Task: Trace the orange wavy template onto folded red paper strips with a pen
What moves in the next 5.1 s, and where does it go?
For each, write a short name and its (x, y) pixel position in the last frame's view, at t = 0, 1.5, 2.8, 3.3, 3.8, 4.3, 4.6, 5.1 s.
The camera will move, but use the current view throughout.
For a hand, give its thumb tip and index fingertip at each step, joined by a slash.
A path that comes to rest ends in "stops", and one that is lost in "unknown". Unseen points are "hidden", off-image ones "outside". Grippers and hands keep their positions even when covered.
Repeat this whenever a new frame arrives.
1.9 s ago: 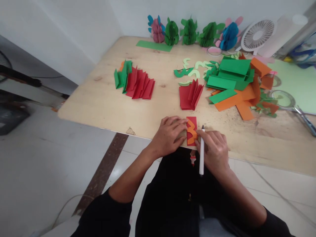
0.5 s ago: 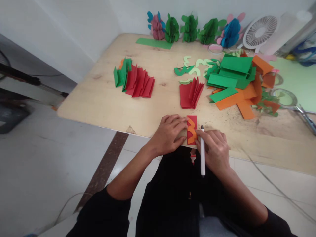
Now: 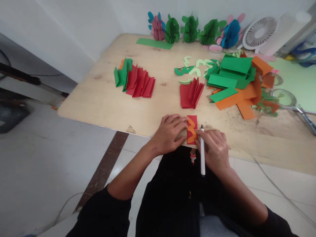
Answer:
white pen: (202, 151) (202, 151) (201, 155) (200, 155) (201, 155) stops
right hand: (199, 139)/(195, 132) (198, 139)/(195, 134) (197, 142)/(192, 137) stops

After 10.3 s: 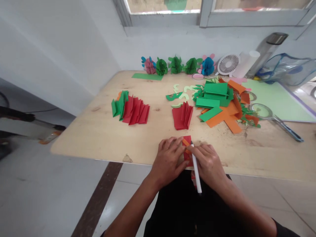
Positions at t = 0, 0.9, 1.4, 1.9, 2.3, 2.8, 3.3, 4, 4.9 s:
white pen: (196, 167) (195, 168) (204, 160) (203, 161) (203, 162) (202, 161) (202, 161) (202, 162) (210, 150)
right hand: (194, 155)/(185, 148) (193, 155)/(185, 149) (193, 147)/(186, 142) (192, 148)/(186, 142) (192, 149)/(186, 143) (192, 149)/(186, 143) (192, 148)/(186, 142) (192, 149)/(186, 143) (192, 142)/(186, 138)

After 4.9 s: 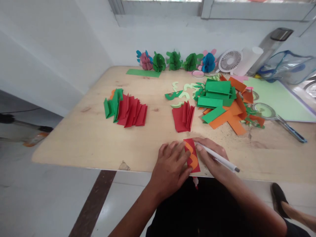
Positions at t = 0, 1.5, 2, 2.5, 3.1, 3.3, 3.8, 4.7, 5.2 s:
white pen: (217, 157) (206, 143) (207, 146) (208, 150) (213, 155) (216, 158) (218, 162) stops
right hand: (198, 147)/(190, 142) (189, 142)/(187, 141) (190, 144)/(189, 143) (191, 145)/(190, 145) (196, 150)/(194, 149) (198, 152)/(196, 152) (200, 155)/(198, 155) (201, 157)/(199, 157) (200, 158)/(198, 158)

